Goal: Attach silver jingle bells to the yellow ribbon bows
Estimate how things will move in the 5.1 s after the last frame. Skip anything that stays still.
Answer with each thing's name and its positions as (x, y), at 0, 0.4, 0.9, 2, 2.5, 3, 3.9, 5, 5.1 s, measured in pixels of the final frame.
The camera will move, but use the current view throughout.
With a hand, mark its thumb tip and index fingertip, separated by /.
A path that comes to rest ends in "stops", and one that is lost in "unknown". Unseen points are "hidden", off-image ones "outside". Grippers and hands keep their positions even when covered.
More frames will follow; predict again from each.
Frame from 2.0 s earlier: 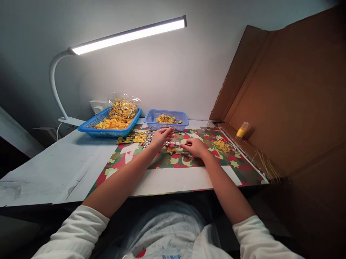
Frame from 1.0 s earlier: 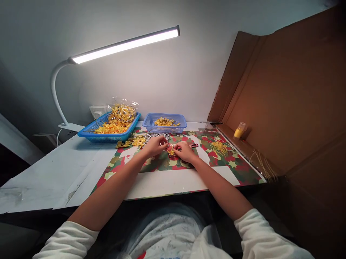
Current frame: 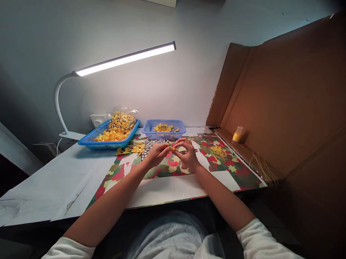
yellow ribbon bow: (171, 147) (173, 148) (174, 148) (173, 149) (172, 160) (167, 173) (168, 169) (174, 173) (174, 171)
left hand: (170, 148)/(167, 155) (170, 149)/(167, 156) (171, 149)/(169, 154) (172, 151)/(168, 157) (169, 160)/(170, 165) (164, 169)/(165, 179) (169, 170)/(169, 181) (166, 172)/(162, 180) (166, 174)/(162, 181)
right hand: (173, 150)/(174, 150) (174, 151)/(175, 152) (175, 150)/(176, 154) (177, 152)/(177, 157) (175, 159)/(177, 166) (172, 165)/(175, 175) (168, 180)/(169, 170) (178, 175)/(175, 173) (180, 173)/(178, 166)

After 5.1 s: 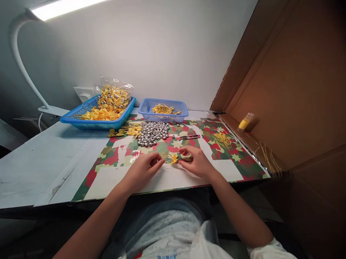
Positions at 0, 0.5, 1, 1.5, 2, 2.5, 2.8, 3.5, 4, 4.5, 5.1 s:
yellow ribbon bow: (174, 158) (174, 158) (174, 158) (173, 158) (172, 158) (171, 156) (172, 135) (173, 136) (173, 137) (172, 138) (170, 140)
thin pink-handled craft tool: (189, 137) (187, 138) (178, 152) (178, 153) (185, 140) (197, 142) stops
silver jingle bell: hidden hidden hidden hidden hidden (151, 144) (155, 141) (166, 136) (169, 135) (168, 136) hidden
left hand: (165, 160)/(160, 168) (164, 159)/(162, 165) (163, 159)/(162, 164) (164, 158)/(162, 164) (147, 144)/(146, 149) (153, 147)/(150, 146) (171, 141)/(171, 131) (167, 135)/(164, 132) (167, 135)/(163, 137) (168, 138)/(166, 137) (167, 140)/(167, 137)
right hand: (181, 160)/(178, 153) (188, 140)/(191, 139) (180, 153)/(183, 154) (180, 153)/(183, 154) (186, 140)/(188, 140) (166, 152)/(168, 154) (174, 127)/(173, 133) (174, 134)/(178, 140) (175, 133)/(175, 141) (177, 134)/(174, 143) (177, 140)/(172, 140)

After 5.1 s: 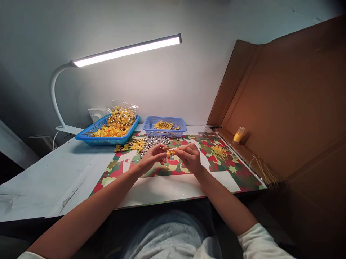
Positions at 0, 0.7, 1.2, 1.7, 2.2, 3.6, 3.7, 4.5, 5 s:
left hand: (168, 153)/(168, 150) (169, 155)/(168, 154) (171, 156)/(171, 155) (171, 155)/(171, 156) (171, 156)/(171, 155) (170, 154)/(168, 149) (170, 153)/(168, 148) (171, 154)/(169, 148) (166, 152)/(161, 159)
right hand: (177, 153)/(173, 153) (174, 154)/(175, 156) (174, 154)/(173, 159) (173, 155)/(174, 161) (174, 156)/(176, 161) (176, 153)/(178, 155) (174, 156)/(175, 155) (174, 153)/(172, 155) (173, 154)/(170, 158)

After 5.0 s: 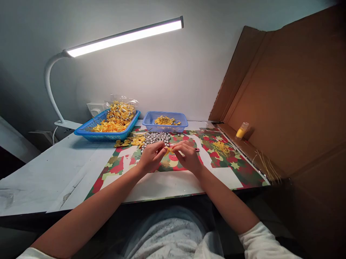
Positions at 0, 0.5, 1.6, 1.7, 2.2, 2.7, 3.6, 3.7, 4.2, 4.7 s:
thin pink-handled craft tool: (197, 150) hidden (174, 147) (174, 147) (174, 147) (174, 148) (173, 148) (173, 148) (173, 148) (185, 146)
left hand: (167, 148)/(161, 155) (169, 151)/(172, 146) (170, 149)/(164, 150) (171, 150)/(164, 150) (170, 150)/(163, 151) (167, 150)/(164, 152) (167, 149)/(164, 152) (167, 149)/(164, 152) (167, 149)/(164, 153) (169, 146)/(164, 143)
right hand: (174, 150)/(171, 154) (176, 150)/(174, 156) (175, 151)/(177, 148) (174, 152)/(176, 148) (174, 151)/(176, 149) (173, 151)/(176, 149) (174, 151)/(176, 150) (174, 151)/(176, 150) (175, 150)/(176, 150) (185, 149)/(187, 148)

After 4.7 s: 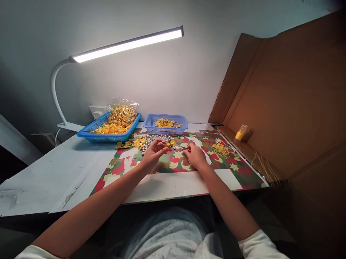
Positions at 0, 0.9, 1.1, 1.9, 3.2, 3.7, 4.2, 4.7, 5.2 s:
yellow ribbon bow: (170, 144) (172, 152) (173, 153) (171, 151) (173, 150) (172, 150) (172, 150) (172, 147) (171, 152)
thin pink-handled craft tool: (185, 148) hidden hidden (197, 158) stops
left hand: (170, 147)/(165, 145) (169, 155)/(171, 153) (169, 156)/(172, 154) (171, 152)/(167, 152) (171, 149)/(168, 157) (169, 148)/(165, 157) (169, 147)/(165, 155) (169, 147)/(166, 154) (165, 141)/(166, 146)
right hand: (185, 150)/(187, 150) (176, 154)/(176, 153) (175, 153)/(177, 157) (176, 150)/(178, 155) (174, 148)/(176, 156) (172, 150)/(175, 157) (175, 146)/(174, 157) (176, 146)/(175, 154) (176, 150)/(169, 151)

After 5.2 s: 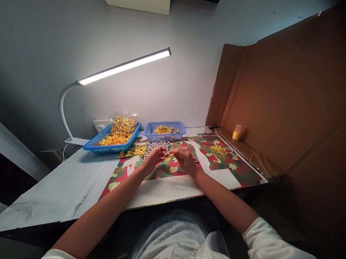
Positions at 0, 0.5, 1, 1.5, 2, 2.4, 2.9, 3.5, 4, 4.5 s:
yellow ribbon bow: (170, 157) (178, 149) (170, 154) (168, 153) (167, 153) (171, 154) stops
left hand: (163, 147)/(165, 151) (167, 150)/(166, 146) (169, 155)/(168, 151) (172, 157)/(171, 154) (169, 157)/(167, 151) (171, 156)/(169, 151) (170, 156)/(171, 148) (170, 153)/(166, 154) (169, 154)/(168, 154) (168, 151)/(170, 153)
right hand: (174, 154)/(168, 156) (179, 146)/(176, 146) (172, 151)/(172, 155) (176, 147)/(177, 150) (182, 143)/(185, 146) (174, 148)/(176, 151) (176, 147)/(177, 151) (173, 153)/(174, 155) (174, 151)/(174, 153) (176, 153)/(174, 155)

